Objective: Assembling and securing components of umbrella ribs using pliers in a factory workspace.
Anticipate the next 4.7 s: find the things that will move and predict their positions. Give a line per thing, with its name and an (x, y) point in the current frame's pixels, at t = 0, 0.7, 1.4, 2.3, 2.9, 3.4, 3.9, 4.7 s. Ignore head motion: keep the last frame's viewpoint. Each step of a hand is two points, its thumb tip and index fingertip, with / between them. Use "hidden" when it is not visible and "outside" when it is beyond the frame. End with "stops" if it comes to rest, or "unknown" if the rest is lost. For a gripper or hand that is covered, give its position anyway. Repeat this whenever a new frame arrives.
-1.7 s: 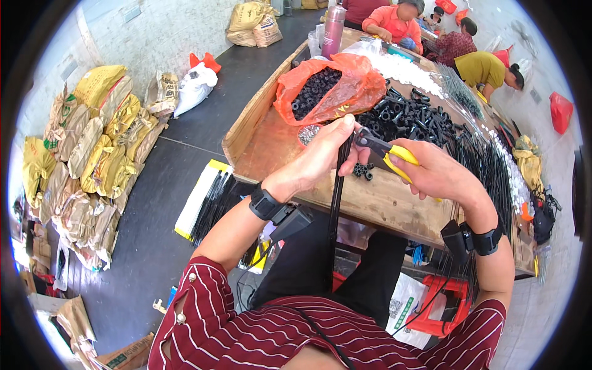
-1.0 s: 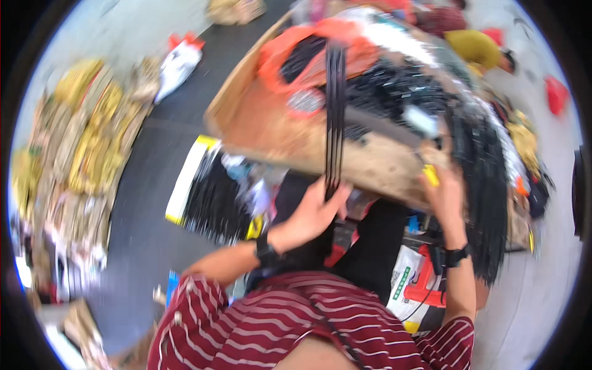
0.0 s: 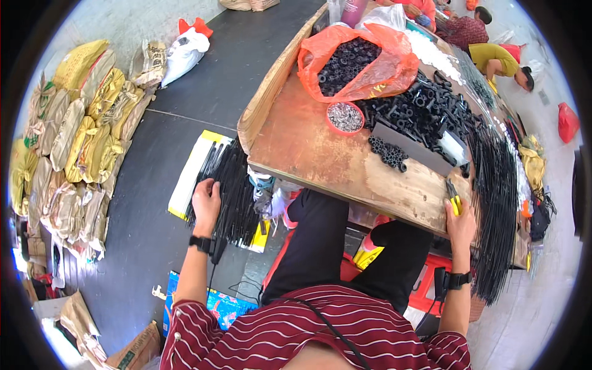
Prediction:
yellow-handled pliers: (454, 200) (451, 196) (452, 195) (456, 192) (456, 192) (456, 192) (456, 196) (475, 215)
small red bowl of metal rivets: (345, 117) (343, 117) (343, 126) (338, 132) (339, 133) (342, 127) (338, 122) (365, 131)
left hand: (217, 186)/(212, 185) (353, 137)/(332, 104) (348, 146)/(335, 111) (349, 149)/(330, 95) (348, 149)/(331, 97) (349, 148)/(336, 112) (346, 141)/(334, 102) (434, 234)/(444, 213)
right hand: (447, 203)/(461, 200) (445, 200)/(457, 198) (449, 197)/(459, 192) (344, 127)/(330, 116) (347, 137)/(335, 126) (383, 122)/(376, 115) (444, 207)/(455, 195) (469, 198)/(475, 206)

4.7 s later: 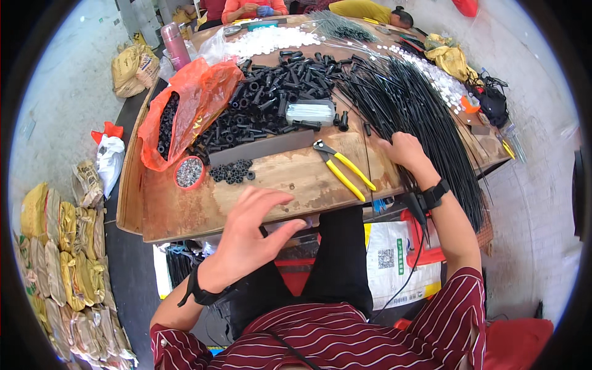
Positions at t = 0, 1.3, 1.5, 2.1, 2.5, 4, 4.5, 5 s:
loose bunch of black umbrella ribs: (403, 148) (402, 153) (398, 121) (413, 73) (361, 74) (432, 73) (343, 114) (305, 115)
left hand: (295, 226)/(289, 199) (359, 223)/(359, 205) (354, 230)/(355, 212) (328, 205)/(328, 186) (344, 129)/(343, 129) (270, 92)/(282, 93) (284, 88)/(295, 94) (305, 93)/(299, 91)
right hand: (379, 144)/(394, 147) (383, 122)/(380, 129) (386, 88)/(380, 101) (404, 83)/(394, 94) (375, 107)/(360, 119) (426, 79)/(409, 73) (349, 124)/(335, 132) (323, 145)/(309, 148)

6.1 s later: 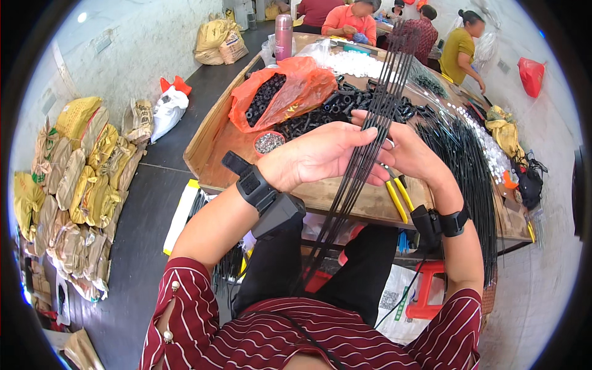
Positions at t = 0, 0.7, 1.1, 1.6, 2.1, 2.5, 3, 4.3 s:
loose bunch of black umbrella ribs: (365, 153) (343, 150) (330, 175) (340, 191) (354, 195) (355, 192) (356, 190) (345, 192)
left hand: (376, 131)/(389, 145) (355, 147)/(363, 152) (349, 138)/(363, 147) (342, 201)/(348, 207) (341, 231)/(346, 233) (338, 227)/(343, 226) (343, 228)/(345, 227) (326, 240)/(322, 210)
right hand: (372, 145)/(357, 122) (355, 137)/(357, 131) (360, 124)/(366, 125) (353, 124)/(352, 128) (365, 134)/(357, 125) (359, 173)/(361, 178) (356, 160)/(359, 165) (367, 158)/(372, 167)

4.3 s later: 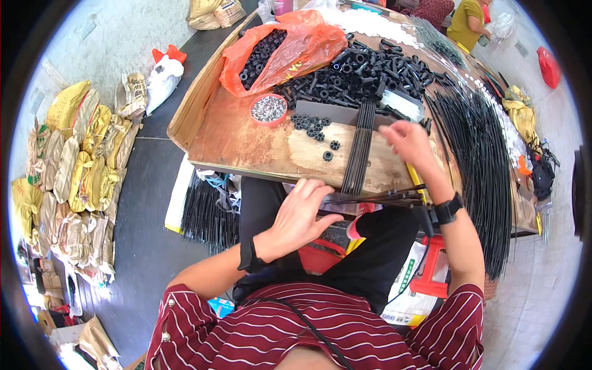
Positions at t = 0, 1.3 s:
left hand: (336, 222)/(332, 187) (357, 218)/(369, 168)
right hand: (384, 128)/(389, 138) (402, 118)/(398, 117)

